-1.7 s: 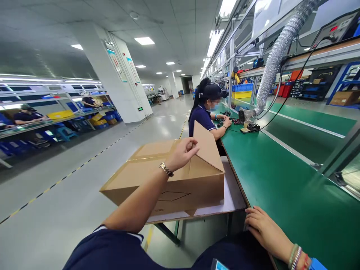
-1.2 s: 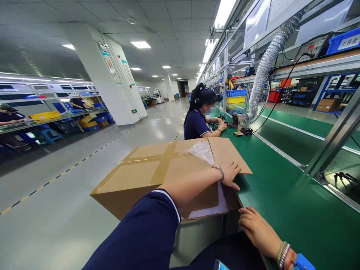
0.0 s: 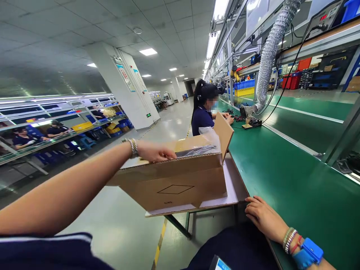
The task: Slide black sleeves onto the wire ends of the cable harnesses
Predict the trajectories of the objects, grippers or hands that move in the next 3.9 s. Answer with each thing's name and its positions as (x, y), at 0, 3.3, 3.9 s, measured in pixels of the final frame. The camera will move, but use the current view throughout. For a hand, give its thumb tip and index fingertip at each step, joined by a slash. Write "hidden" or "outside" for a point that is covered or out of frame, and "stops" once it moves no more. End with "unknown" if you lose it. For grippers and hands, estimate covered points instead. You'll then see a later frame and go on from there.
cardboard box: (174, 176) (184, 166) (185, 164)
clear plastic box liner: (205, 143) (198, 172) (202, 165)
left hand: (170, 158)/(174, 159) (200, 162)/(202, 157) (205, 176)/(211, 169)
right hand: (249, 213)/(246, 217) (206, 189)/(206, 167) (205, 187)/(205, 167)

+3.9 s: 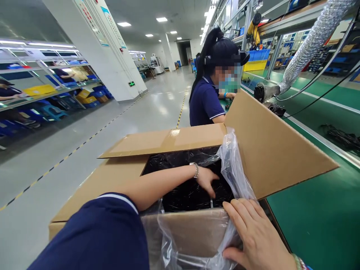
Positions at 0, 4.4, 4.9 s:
cardboard box: (183, 195) (206, 268) outside
clear plastic box liner: (219, 214) outside outside
bundle of black cables: (194, 194) outside outside
right hand: (223, 255)/(223, 208) outside/(236, 223) outside/(248, 236)

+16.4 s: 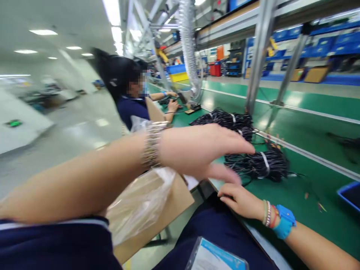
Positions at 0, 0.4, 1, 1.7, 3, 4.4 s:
cardboard box: (146, 206) (78, 215) (116, 174) (157, 145) stops
bundle of black cables: (259, 165) (259, 165) (259, 165) (254, 157) (255, 167) (270, 174)
white tie strip: (265, 163) (265, 163) (265, 163) (269, 151) (257, 160) hidden
left hand: (231, 177)/(234, 152) outside/(149, 266) (154, 179)/(145, 159) (263, 153)/(266, 144) (259, 179)/(261, 144) (261, 185)/(264, 162)
right hand: (221, 199)/(218, 200) (157, 211)/(156, 205) (245, 142)/(239, 142) (277, 184)/(276, 161) (263, 160)/(262, 152) unknown

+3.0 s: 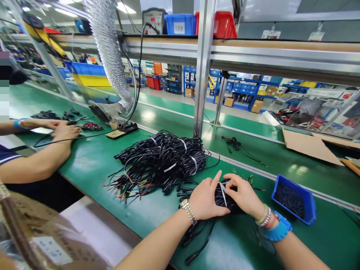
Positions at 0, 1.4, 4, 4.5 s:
bundle of black cables: (220, 199) (235, 199) (210, 190) (206, 188)
white tie strip: (223, 194) hidden (260, 153) (260, 153)
left hand: (228, 214)/(221, 171) (231, 221)/(225, 187) (208, 215)/(214, 201) (214, 240)/(223, 218)

